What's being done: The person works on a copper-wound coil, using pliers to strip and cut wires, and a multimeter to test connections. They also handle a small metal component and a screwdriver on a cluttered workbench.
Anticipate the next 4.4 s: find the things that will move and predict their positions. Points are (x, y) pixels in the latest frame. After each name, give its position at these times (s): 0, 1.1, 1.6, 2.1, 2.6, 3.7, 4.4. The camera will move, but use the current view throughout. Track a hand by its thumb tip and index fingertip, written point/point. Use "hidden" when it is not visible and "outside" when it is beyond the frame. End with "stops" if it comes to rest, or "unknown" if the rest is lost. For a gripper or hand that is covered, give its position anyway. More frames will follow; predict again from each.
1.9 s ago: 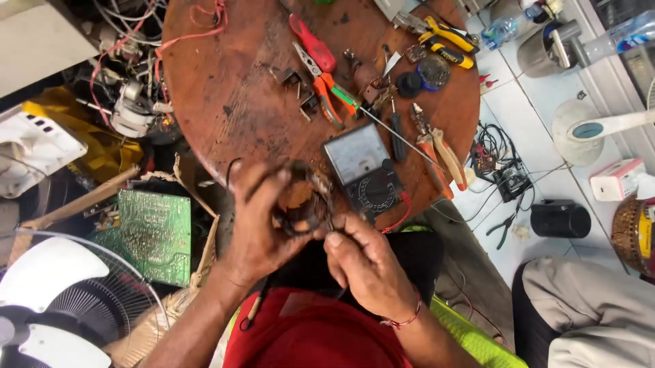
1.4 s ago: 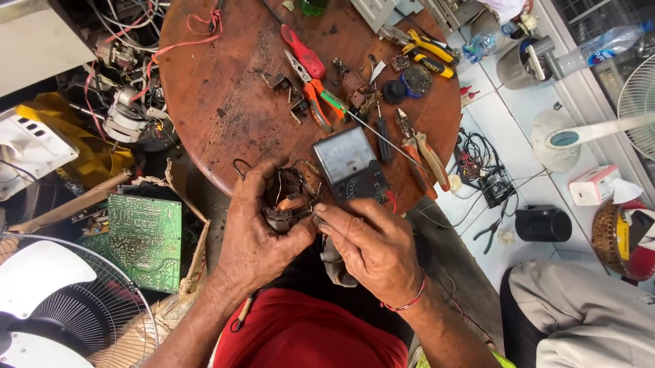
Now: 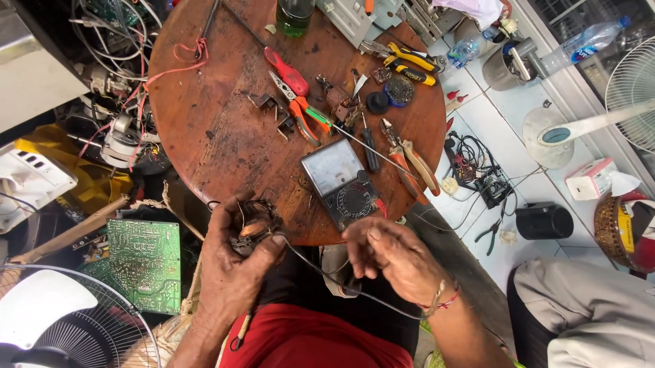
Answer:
copper-wound motor coil: (256, 225) hidden hidden (255, 206) (270, 221) (297, 266) (295, 265)
yellow and black pliers: (403, 59) (406, 53) (395, 49) (423, 40) (526, 214) (372, 258) (356, 281)
right hand: (374, 235)/(348, 241) (425, 80)/(425, 64) (411, 80)/(407, 46) (430, 86)/(431, 49) (459, 271)/(449, 232) (408, 259)/(391, 213) (361, 292)/(360, 251)

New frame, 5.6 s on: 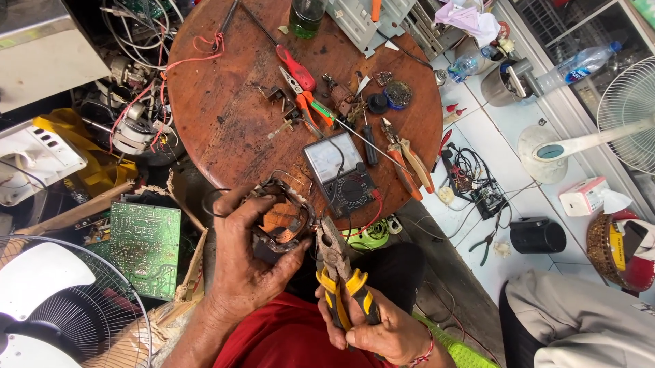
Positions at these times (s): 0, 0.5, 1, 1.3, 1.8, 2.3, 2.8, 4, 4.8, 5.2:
copper-wound motor coil: (280, 218) (274, 215) (285, 221) (275, 220) (265, 205) (273, 172) (271, 162) (279, 154) (270, 155) (268, 153)
yellow and black pliers: (339, 278) (343, 271) (352, 263) (348, 260) (370, 241) (418, 133) (430, 106) (427, 114) stops
left hand: (302, 243)/(268, 202) (285, 241)/(260, 205) (292, 246)/(275, 213) (284, 246)/(263, 200) (276, 228)/(251, 186) (281, 201)/(256, 153) (267, 190)/(266, 142) (306, 176)/(298, 162) (295, 177)/(290, 163) (290, 176)/(287, 164)
right hand: (342, 325)/(318, 294) (346, 301)/(335, 274) (350, 296)/(336, 275) (352, 292)/(337, 272) (369, 276)/(368, 233) (414, 154)/(427, 122) (419, 124)/(443, 107) (312, 169)/(318, 165) (306, 165)/(308, 169) (304, 171)/(305, 184)

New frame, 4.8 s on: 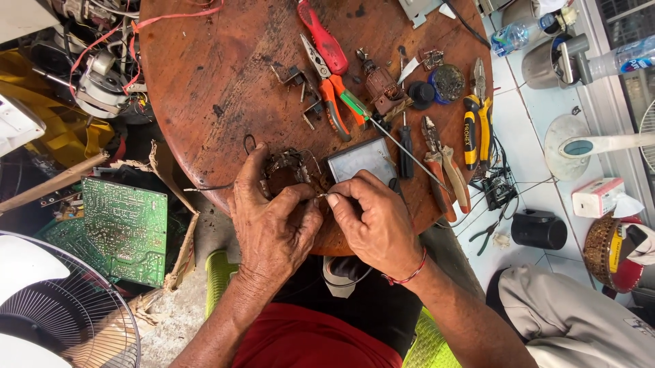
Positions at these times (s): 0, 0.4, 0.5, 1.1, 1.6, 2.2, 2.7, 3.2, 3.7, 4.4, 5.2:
copper-wound motor coil: (286, 176) (283, 175) (283, 176) (281, 176) (282, 188) (283, 186) (276, 185) (280, 179) (285, 178) (294, 175) (303, 178)
short black wire: hidden hidden hidden (366, 208) (376, 235) (378, 236) hidden hidden hidden hidden hidden
left hand: (315, 206)/(311, 188) (310, 206)/(307, 190) (310, 205)/(309, 189) (309, 203)/(304, 191) (268, 225)/(261, 197) (256, 195)/(265, 187) (253, 213)/(244, 171) (281, 204)/(267, 168) (274, 203)/(264, 169) (277, 184)/(274, 164) (300, 187)/(287, 151)
right hand: (333, 195)/(333, 197) (329, 202)/(327, 214) (329, 201)/(325, 210) (410, 230)/(399, 215) (404, 265)/(399, 254) (401, 264)/(396, 249) (302, 213)/(304, 193) (290, 186)/(301, 188) (309, 167)/(316, 169) (318, 176)/(317, 171) (330, 173)/(318, 171)

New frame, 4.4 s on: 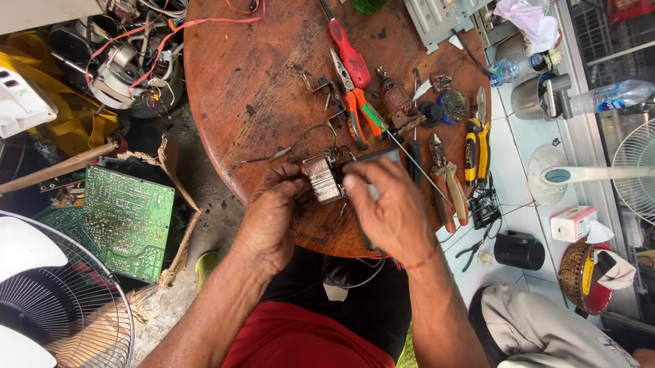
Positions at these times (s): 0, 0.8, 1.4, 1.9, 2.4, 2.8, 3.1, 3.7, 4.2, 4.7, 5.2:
copper-wound motor coil: (323, 178) (329, 182) (332, 181) (337, 176) (370, 223) (372, 234) (370, 240) (386, 253) (394, 271) (397, 269) (413, 275)
left hand: (305, 186)/(301, 167) (326, 189)/(312, 157) (321, 185)/(308, 168) (310, 191)/(306, 168) (381, 245)/(346, 187) (375, 253)/(389, 230) (377, 259)/(382, 236) (377, 262)/(392, 243) (394, 287)/(380, 250) (404, 295)/(377, 231) (430, 301)/(393, 235)
right hand: (347, 181)/(343, 176) (354, 179)/(342, 176) (356, 177)/(345, 175) (335, 200)/(351, 152) (386, 250)/(381, 189) (394, 246)/(394, 193) (386, 237)/(394, 214) (439, 257)/(437, 237) (466, 307)/(467, 294) (481, 325)/(476, 319) (467, 350)/(470, 350)

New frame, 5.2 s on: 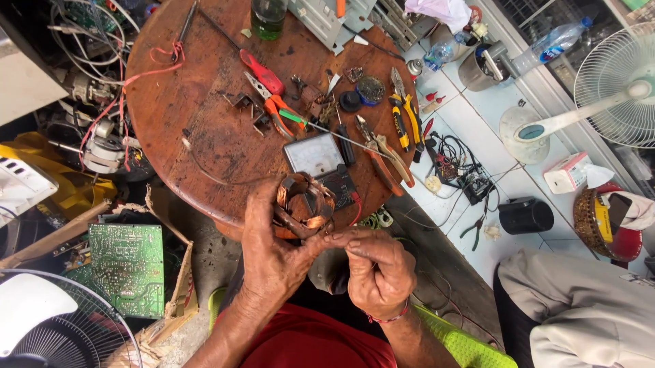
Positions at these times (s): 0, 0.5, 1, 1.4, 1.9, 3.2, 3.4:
copper-wound motor coil: (303, 204) (293, 204) (290, 202) (292, 202) (289, 203) (249, 180) (250, 173)
left hand: (327, 225)/(283, 179) (307, 218)/(273, 190) (301, 213)/(275, 188) (303, 214)/(282, 195) (298, 216)/(275, 198) (273, 196)/(227, 166) (270, 206)/(234, 177)
right hand: (353, 250)/(353, 249) (361, 259)/(368, 251) (418, 233)/(421, 221) (322, 233)/(319, 226) (346, 237)/(338, 244) (281, 184)/(279, 180) (286, 183)/(283, 183)

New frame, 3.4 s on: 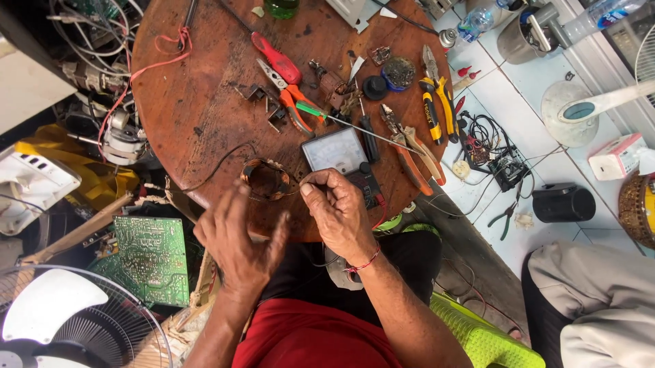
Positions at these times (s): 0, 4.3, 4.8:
plastic bottle with green liquid: (281, 8) outside outside
right hand: (306, 190)/(302, 188) outside (258, 29)/(252, 18)

